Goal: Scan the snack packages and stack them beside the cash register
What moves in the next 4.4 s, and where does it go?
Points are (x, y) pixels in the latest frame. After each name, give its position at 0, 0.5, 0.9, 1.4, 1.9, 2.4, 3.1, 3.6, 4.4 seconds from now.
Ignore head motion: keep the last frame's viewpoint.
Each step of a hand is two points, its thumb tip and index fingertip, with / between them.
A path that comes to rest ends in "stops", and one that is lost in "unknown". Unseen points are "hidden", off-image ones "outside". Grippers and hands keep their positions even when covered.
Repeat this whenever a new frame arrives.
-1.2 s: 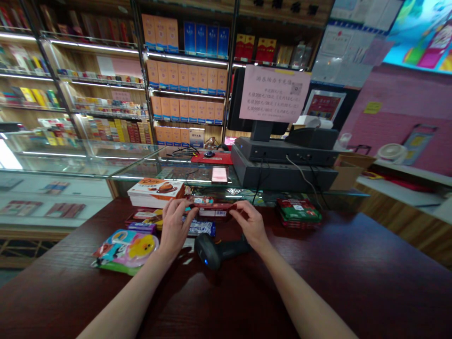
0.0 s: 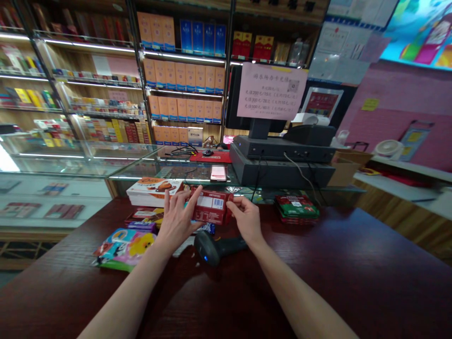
red and teal snack packet: (209, 206) (207, 208) (207, 208) (198, 204) (196, 204) stops
black handheld barcode scanner: (216, 247) (216, 247) (216, 247) (216, 247) (217, 248) (221, 241) (227, 225) (226, 231) (215, 251)
left hand: (202, 217)/(200, 187) (201, 218)/(201, 191) (200, 219)/(201, 193) (192, 215)/(191, 191) (190, 215)/(190, 191) (187, 213)/(187, 190) stops
right hand: (228, 202)/(228, 204) (227, 203)/(226, 205) (227, 203)/(224, 197) (233, 213)/(230, 201) (228, 264)/(221, 227) (229, 251)/(220, 228) (233, 238)/(232, 208) (233, 244)/(231, 210) (225, 264)/(214, 230)

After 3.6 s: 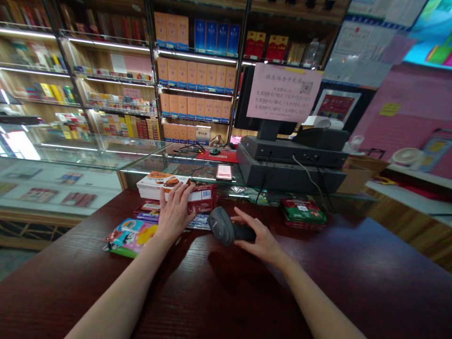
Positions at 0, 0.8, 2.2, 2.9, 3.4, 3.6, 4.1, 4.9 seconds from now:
red and teal snack packet: (199, 199) (200, 199) (213, 203) (221, 208) (224, 208) (226, 207) (226, 206) (221, 206)
black handheld barcode scanner: (230, 229) (218, 247) stops
left hand: (192, 209)/(193, 185) (194, 208)/(193, 186) (204, 213)/(207, 189) (209, 214)/(217, 194) (213, 219)/(217, 191) (208, 209)/(217, 192) (207, 207)/(204, 203) (200, 211)/(205, 206)
right hand: (236, 242)/(235, 208) (227, 261)/(218, 227) (241, 216)/(240, 203) (234, 215)/(235, 217) (237, 212)/(240, 215) (238, 210)/(240, 214) (240, 211)/(242, 217) (234, 219)/(237, 205)

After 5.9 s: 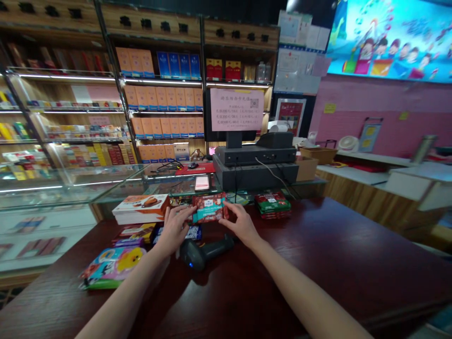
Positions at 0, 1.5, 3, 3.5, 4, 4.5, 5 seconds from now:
red and teal snack packet: (210, 208) (266, 196) (273, 199) stops
left hand: (184, 225)/(196, 207) (249, 218)/(255, 197) (263, 217)/(262, 198) (258, 216)/(256, 195) (236, 212)/(237, 194) (209, 214)/(212, 199) (190, 214)/(192, 202)
right hand: (221, 220)/(222, 202) (278, 208)/(276, 193) (285, 206)/(281, 193) (286, 205)/(280, 191) (268, 207)/(259, 194) (242, 211)/(233, 198) (221, 214)/(213, 201)

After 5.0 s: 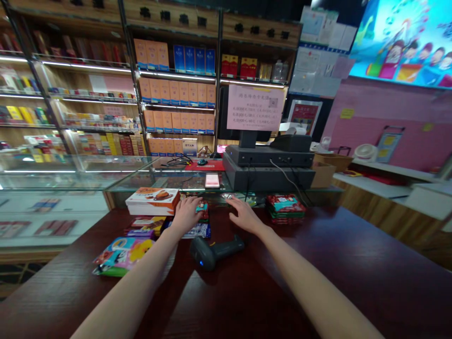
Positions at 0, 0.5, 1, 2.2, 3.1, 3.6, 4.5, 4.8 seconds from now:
red and teal snack packet: (197, 208) (197, 208) (195, 208) (204, 208) (207, 203) stops
left hand: (201, 211)/(202, 199) (194, 214)/(197, 202) (193, 219)/(194, 206) (196, 221)/(194, 205) (201, 219)/(197, 197) (200, 217)/(199, 199) stops
right hand: (232, 214)/(224, 200) (216, 220)/(209, 208) (206, 221)/(201, 211) (218, 219)/(212, 208) (223, 214)/(220, 202) stops

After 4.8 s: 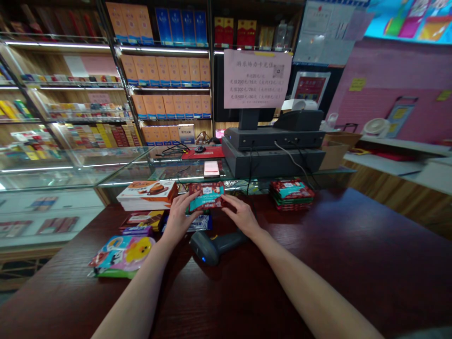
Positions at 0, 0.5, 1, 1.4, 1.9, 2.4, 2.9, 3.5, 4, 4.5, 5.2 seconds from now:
black handheld barcode scanner: (215, 245) (215, 245) (215, 245) (215, 245) (215, 245) (215, 245) (215, 245) (215, 245) (214, 245) (224, 230) (231, 221)
red and teal snack packet: (206, 196) (209, 198) (211, 199) (212, 201) (212, 203) (211, 205) (209, 206) (204, 204) (203, 206) (200, 203) (200, 202)
left hand: (200, 210)/(198, 193) (198, 207)/(197, 194) (201, 210)/(196, 207) (202, 211)/(197, 191) (203, 215)/(200, 188) (202, 215)/(201, 190) (202, 217)/(203, 191) (199, 216)/(198, 192) (196, 218)/(196, 193) (193, 215)/(193, 192) (192, 216)/(193, 192)
right hand: (223, 209)/(219, 195) (225, 201)/(222, 198) (228, 193)/(230, 201) (229, 192)/(231, 202) (229, 192)/(232, 203) (227, 192)/(228, 204) (230, 190)/(229, 205) (231, 222)/(226, 206) (224, 257)/(211, 228) (233, 240)/(222, 214) (238, 232)/(232, 206)

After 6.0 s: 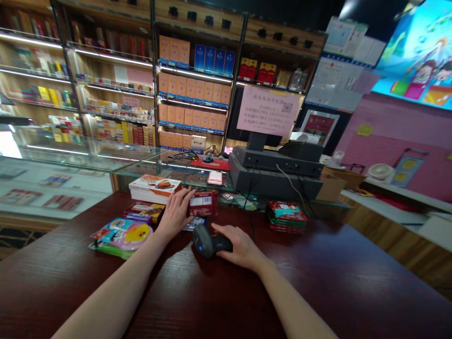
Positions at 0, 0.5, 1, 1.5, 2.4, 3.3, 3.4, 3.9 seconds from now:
red and teal snack packet: (201, 203) (205, 205) (214, 208) (216, 208) (220, 207) (226, 208) (227, 207) (251, 206)
left hand: (190, 214)/(195, 191) (195, 214)/(199, 192) (202, 215)/(209, 194) (200, 213)/(210, 194) (200, 211)/(204, 208) (204, 211)/(215, 205) (203, 211)/(216, 204) (233, 216)/(240, 203)
right hand: (218, 254)/(211, 226) (213, 260)/(210, 229) (236, 212)/(231, 211) (233, 213)/(228, 218) (235, 215)/(235, 209) (234, 225)/(239, 205) (236, 224)/(241, 205) (261, 223)/(265, 204)

